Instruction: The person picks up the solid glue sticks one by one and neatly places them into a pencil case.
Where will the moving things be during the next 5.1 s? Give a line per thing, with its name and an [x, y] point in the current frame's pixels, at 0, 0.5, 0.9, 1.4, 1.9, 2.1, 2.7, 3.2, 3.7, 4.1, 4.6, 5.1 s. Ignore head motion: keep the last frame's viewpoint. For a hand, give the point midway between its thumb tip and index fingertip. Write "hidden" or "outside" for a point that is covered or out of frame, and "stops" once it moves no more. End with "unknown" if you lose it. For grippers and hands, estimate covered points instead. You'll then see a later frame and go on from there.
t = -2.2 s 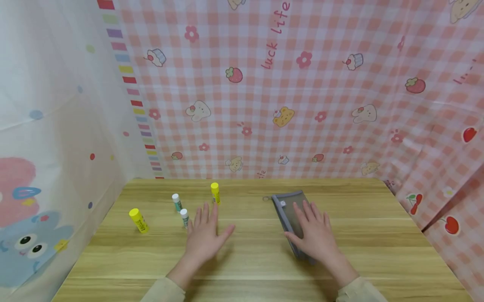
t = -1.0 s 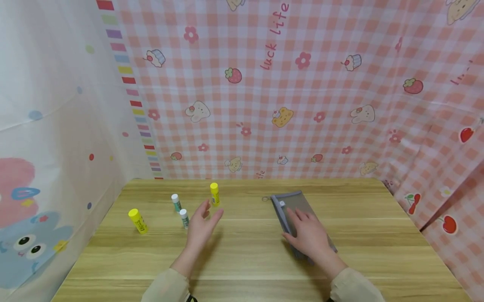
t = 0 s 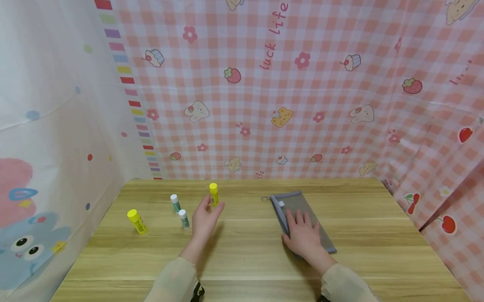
yellow glue stick: [214, 195] [214, 195] [214, 195] [214, 195] [214, 195] [214, 195] [214, 194] [215, 193] [222, 197] [226, 200] [232, 203] [242, 207]
left hand: [216, 196] [213, 194] [212, 194] [212, 191] [212, 189] [214, 188] [214, 189] [215, 189] [221, 191] [224, 193] [230, 194] [239, 198]

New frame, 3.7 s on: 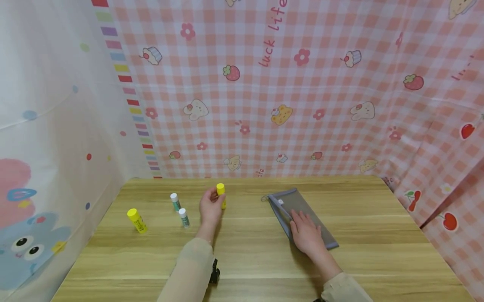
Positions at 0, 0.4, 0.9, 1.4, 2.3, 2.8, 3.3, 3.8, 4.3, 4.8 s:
yellow glue stick: [222, 195] [226, 199] [232, 202] [242, 206] [257, 215] [269, 219] [276, 220] [278, 222] [282, 221] [295, 209]
left hand: [221, 190] [224, 192] [230, 193] [239, 197] [253, 203] [265, 208] [272, 210] [272, 211] stops

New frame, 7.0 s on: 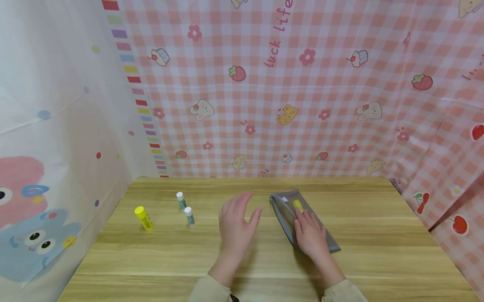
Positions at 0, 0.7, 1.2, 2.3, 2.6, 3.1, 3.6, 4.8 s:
left hand: [255, 198] [229, 195] [212, 196] [172, 203] [159, 203] [145, 205] [140, 205] [148, 211]

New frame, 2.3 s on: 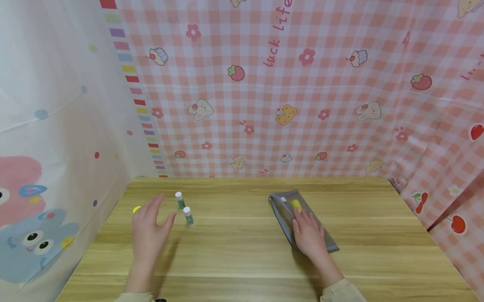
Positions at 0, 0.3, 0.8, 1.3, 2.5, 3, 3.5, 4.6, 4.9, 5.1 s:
yellow glue stick: [138, 212] [138, 212] [138, 212] [138, 212] [143, 217] [143, 218] [142, 218] [146, 219] [149, 218] [151, 217]
left hand: [171, 203] [158, 203] [143, 206] [138, 205] [147, 211] [145, 213] [145, 213] [149, 213] [151, 212] [153, 211]

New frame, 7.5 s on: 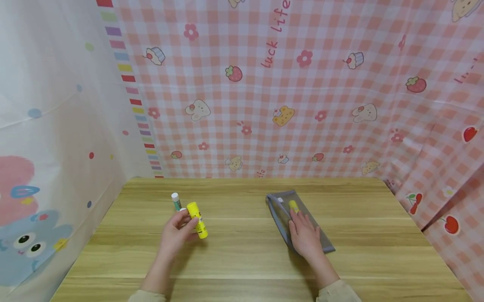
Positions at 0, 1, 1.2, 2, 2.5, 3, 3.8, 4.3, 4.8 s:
yellow glue stick: [197, 220] [228, 223] [233, 223] [251, 227] [261, 228] [268, 224] [274, 220] stops
left hand: [197, 213] [227, 214] [232, 214] [250, 218] [259, 218] [266, 215] [271, 211] stops

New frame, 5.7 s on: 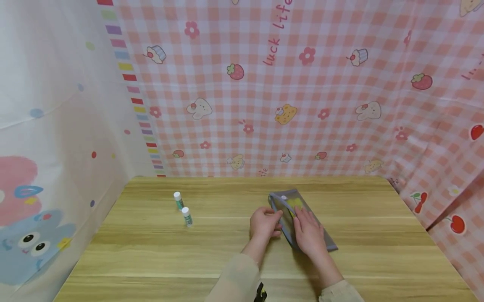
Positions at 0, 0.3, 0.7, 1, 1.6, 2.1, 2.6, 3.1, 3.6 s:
left hand: [276, 209] [276, 209] [276, 209] [275, 209] [266, 207] [253, 204] [244, 201] [237, 200] [222, 201]

